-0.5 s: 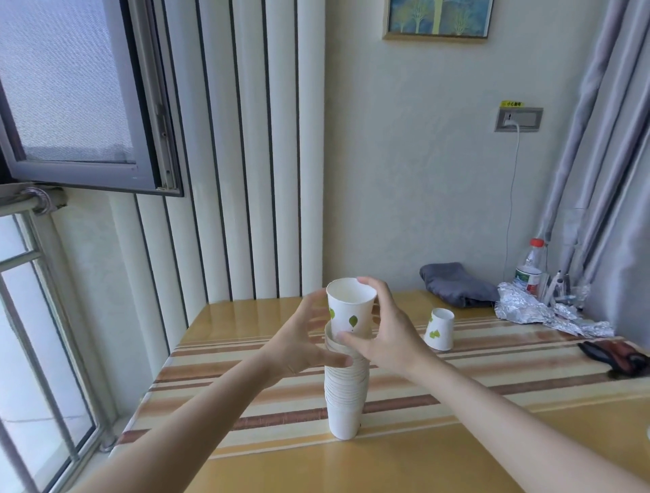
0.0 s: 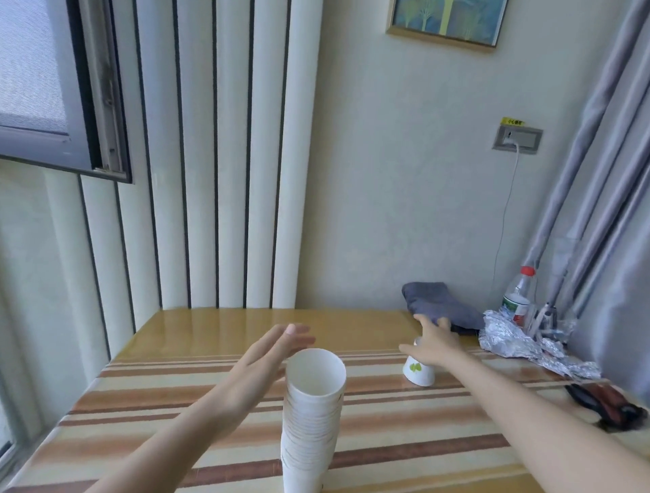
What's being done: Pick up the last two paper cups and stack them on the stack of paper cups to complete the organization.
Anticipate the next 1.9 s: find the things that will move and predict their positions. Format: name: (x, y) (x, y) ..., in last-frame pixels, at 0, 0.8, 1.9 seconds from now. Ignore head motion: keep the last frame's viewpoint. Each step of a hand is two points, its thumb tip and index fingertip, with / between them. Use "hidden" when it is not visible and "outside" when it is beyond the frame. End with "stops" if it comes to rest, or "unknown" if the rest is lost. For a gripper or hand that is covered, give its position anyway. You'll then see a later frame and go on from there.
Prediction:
white paper cup with green leaf print: (419, 365) (348, 274) (318, 398)
left hand: (295, 326)/(315, 327) (297, 272)/(299, 265) (316, 366)/(312, 343)
right hand: (400, 345)/(415, 316) (357, 270)/(366, 272) (304, 405)/(329, 348)

